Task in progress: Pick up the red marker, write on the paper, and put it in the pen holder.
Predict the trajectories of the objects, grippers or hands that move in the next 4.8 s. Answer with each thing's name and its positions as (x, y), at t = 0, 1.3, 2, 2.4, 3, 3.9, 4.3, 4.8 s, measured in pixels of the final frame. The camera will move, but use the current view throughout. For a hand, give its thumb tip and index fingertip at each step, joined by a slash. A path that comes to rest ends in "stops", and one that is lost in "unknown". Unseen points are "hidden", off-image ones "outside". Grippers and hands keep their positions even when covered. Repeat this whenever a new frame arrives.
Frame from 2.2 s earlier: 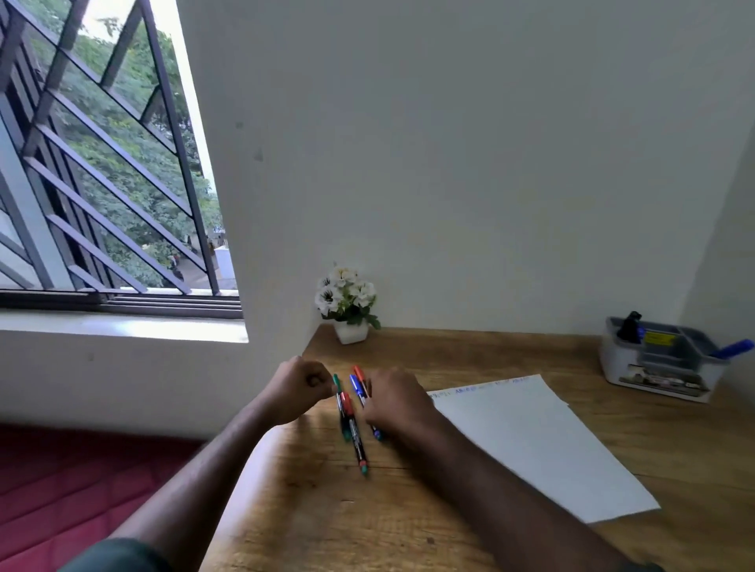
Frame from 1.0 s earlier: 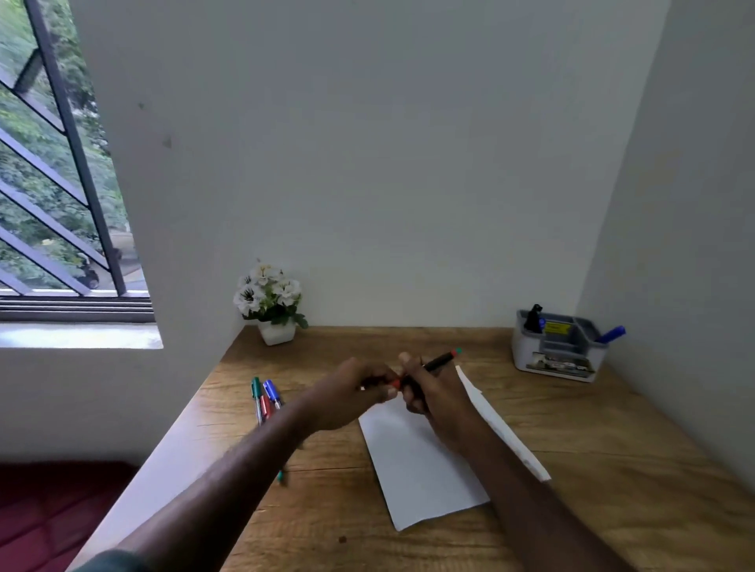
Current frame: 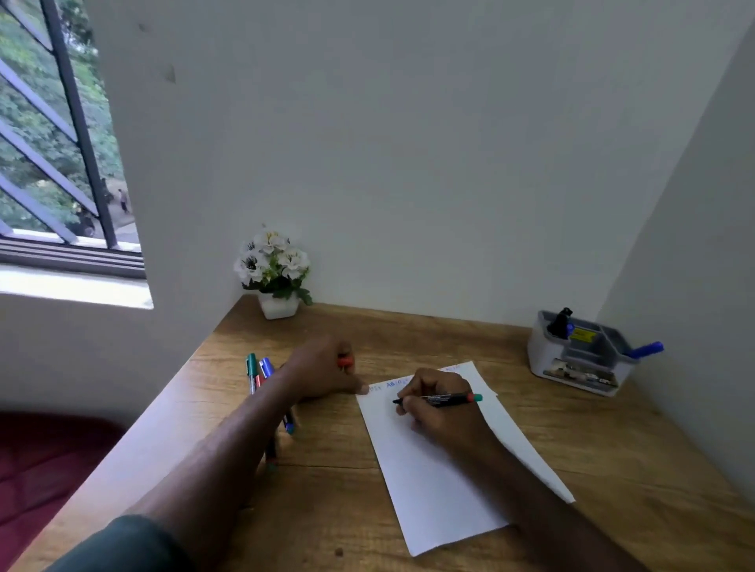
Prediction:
red marker: (439, 400) (399, 378) (403, 377) (404, 377) (405, 378) stops
right hand: (404, 398)/(399, 402) (360, 380)/(379, 392) (365, 378)/(382, 391) (364, 377)/(381, 391) (370, 378)/(385, 392) (376, 377)/(388, 389) stops

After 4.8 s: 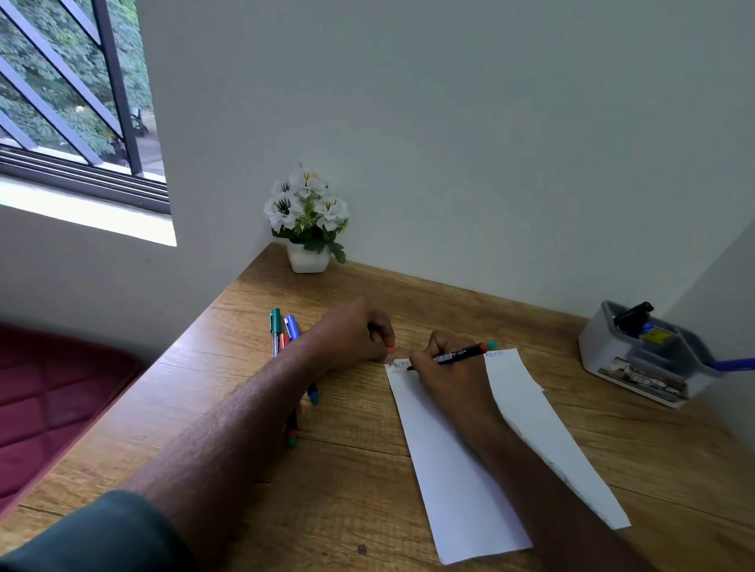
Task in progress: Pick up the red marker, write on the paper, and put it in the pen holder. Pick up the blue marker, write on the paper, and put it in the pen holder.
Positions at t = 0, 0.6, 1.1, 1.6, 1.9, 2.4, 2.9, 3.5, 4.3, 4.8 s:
red marker: (452, 356) (454, 356) (455, 353) (477, 349) (478, 349) (465, 348) (481, 305) (735, 306) (723, 344) (717, 364)
left hand: (388, 354)/(395, 347) (387, 353)/(394, 346) (387, 353)/(394, 346) (411, 329)/(415, 330) (417, 328)/(421, 332) (430, 337)/(423, 349) (438, 314)/(440, 334) (617, 338)/(596, 349) (634, 352)/(612, 358) (439, 322)/(426, 332)
right hand: (417, 354)/(431, 368) (417, 352)/(431, 367) (419, 351)/(433, 366) (453, 339)/(446, 339) (451, 341)/(448, 346) (433, 333)/(432, 348) (467, 308)/(454, 306) outside (726, 342)/(724, 329) (458, 334)/(454, 336)

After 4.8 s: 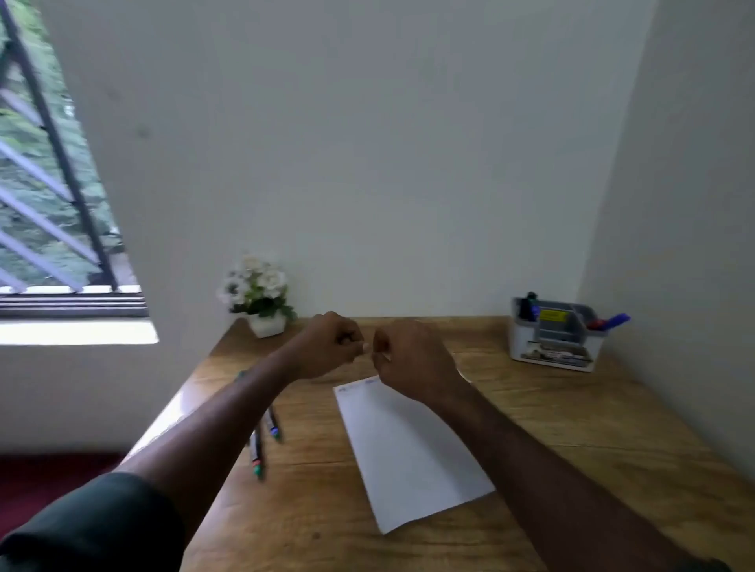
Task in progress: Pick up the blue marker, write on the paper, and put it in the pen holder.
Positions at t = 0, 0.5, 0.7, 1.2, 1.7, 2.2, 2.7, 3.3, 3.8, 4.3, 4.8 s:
blue marker: (271, 421) (269, 399) (284, 389) (349, 355) (356, 370) (444, 333) (411, 380) stops
left hand: (364, 347)/(354, 358) (237, 394)/(233, 398) (257, 385)/(260, 374) (316, 376)/(325, 367) (339, 385)/(338, 400) (323, 378)/(334, 362) (346, 376)/(352, 355) (349, 386)/(357, 375) stops
right hand: (376, 352)/(375, 355) (264, 413)/(268, 410) (285, 391)/(291, 389) (339, 348)/(338, 356) (361, 350)/(345, 368) (446, 318)/(442, 333) (387, 374)/(379, 384) (378, 380)/(388, 388) (376, 384)/(382, 392) stops

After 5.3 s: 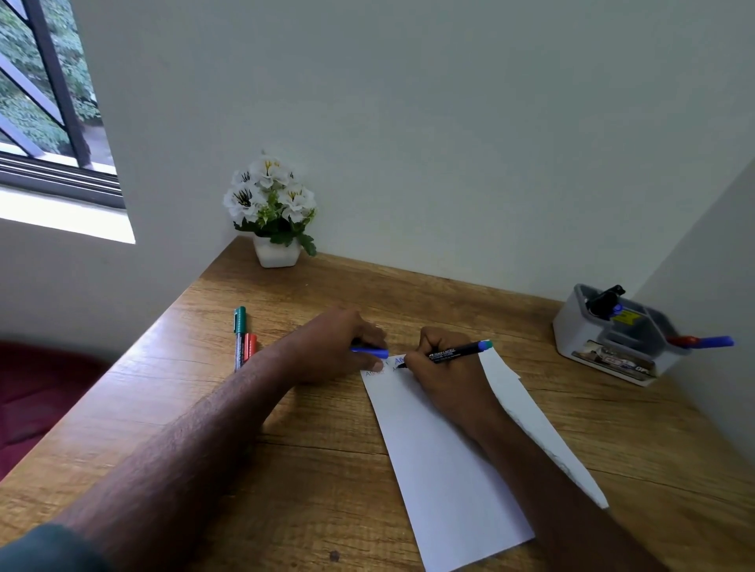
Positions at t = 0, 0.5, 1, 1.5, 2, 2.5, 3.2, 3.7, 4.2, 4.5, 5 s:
blue marker: (445, 355) (449, 354) (450, 354) (452, 353) (453, 352) (467, 345) (458, 350) stops
right hand: (408, 353)/(425, 368) (412, 352)/(429, 367) (412, 353)/(430, 365) (416, 350)/(435, 365) (418, 352)/(437, 365) (425, 344)/(423, 342) (422, 352)/(433, 365) stops

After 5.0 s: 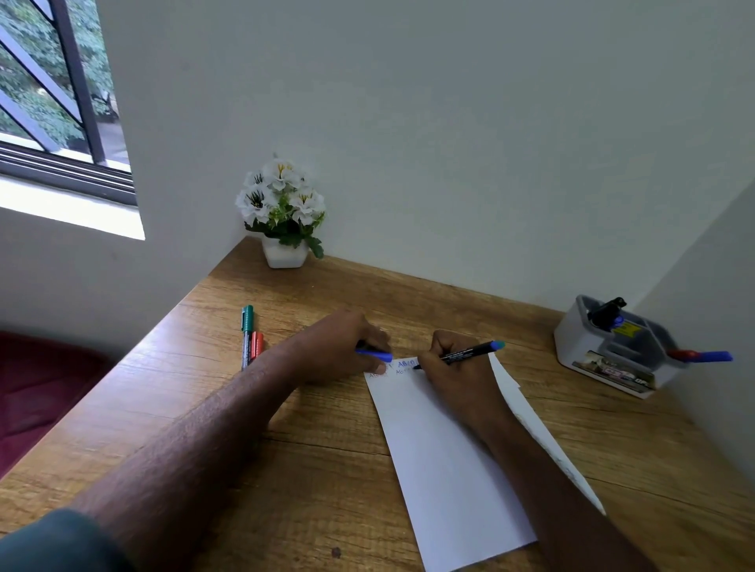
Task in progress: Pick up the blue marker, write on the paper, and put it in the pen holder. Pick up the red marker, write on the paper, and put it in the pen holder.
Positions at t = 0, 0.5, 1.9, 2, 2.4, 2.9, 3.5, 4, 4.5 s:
blue marker: (459, 355) (466, 352) (456, 340) (456, 338) (499, 305) (715, 302) (706, 327) (699, 346) (699, 346)
red marker: (257, 346) (257, 346) (257, 346) (257, 346) (257, 346) (257, 346) (257, 346) (257, 346) (260, 368)
left hand: (381, 362)/(395, 345) (376, 355)/(380, 348) (410, 335)/(407, 353) (412, 335)/(410, 356) (439, 325)/(432, 345) (565, 338)/(558, 346) (606, 340)/(598, 346) (471, 330)/(479, 332) (226, 326)/(240, 331)
right hand: (423, 355)/(438, 369) (428, 346)/(429, 353) (425, 334)/(450, 346) (425, 329)/(446, 343) (482, 308)/(462, 307) (726, 310)/(719, 296) (684, 355)/(686, 332) (518, 335)/(497, 329) (230, 421)/(261, 403)

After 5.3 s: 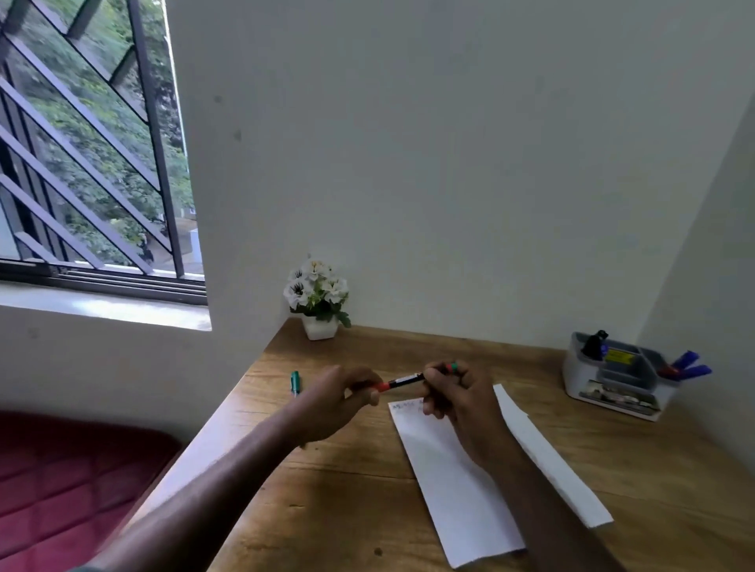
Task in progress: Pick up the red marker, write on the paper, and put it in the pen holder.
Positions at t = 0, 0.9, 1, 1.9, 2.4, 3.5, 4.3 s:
red marker: (406, 381) (496, 372) (495, 385) (494, 391) (486, 393) stops
left hand: (378, 391)/(388, 394) (387, 374)/(387, 389) (407, 370)/(398, 385) (424, 403)/(422, 396) stops
right hand: (426, 374)/(420, 379) (479, 360)/(497, 373) (479, 372)/(474, 372) (460, 396)/(466, 406) stops

